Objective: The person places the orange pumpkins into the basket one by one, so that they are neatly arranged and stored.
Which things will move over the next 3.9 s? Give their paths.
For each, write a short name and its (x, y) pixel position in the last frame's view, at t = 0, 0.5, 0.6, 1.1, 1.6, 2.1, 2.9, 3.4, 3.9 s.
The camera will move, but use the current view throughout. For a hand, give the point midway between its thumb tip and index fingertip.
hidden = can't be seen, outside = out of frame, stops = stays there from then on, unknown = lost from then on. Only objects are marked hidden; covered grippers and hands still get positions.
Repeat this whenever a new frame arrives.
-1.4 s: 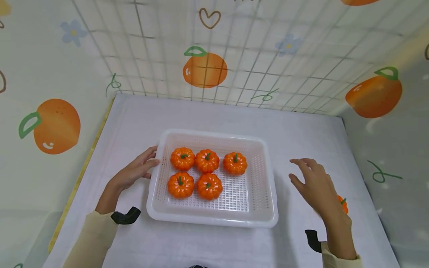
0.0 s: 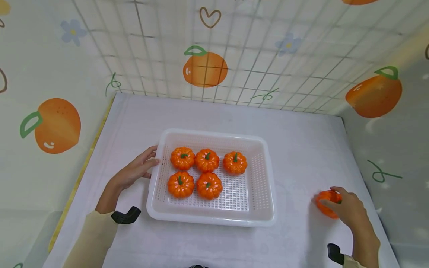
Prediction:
small orange pumpkin: (328, 203) (320, 188) (317, 184) (291, 165) (259, 164) (244, 173) (237, 186) (237, 187) (236, 189)
right hand: (335, 192) (325, 180) (321, 176) (296, 159) (264, 162) (250, 173) (242, 185) stops

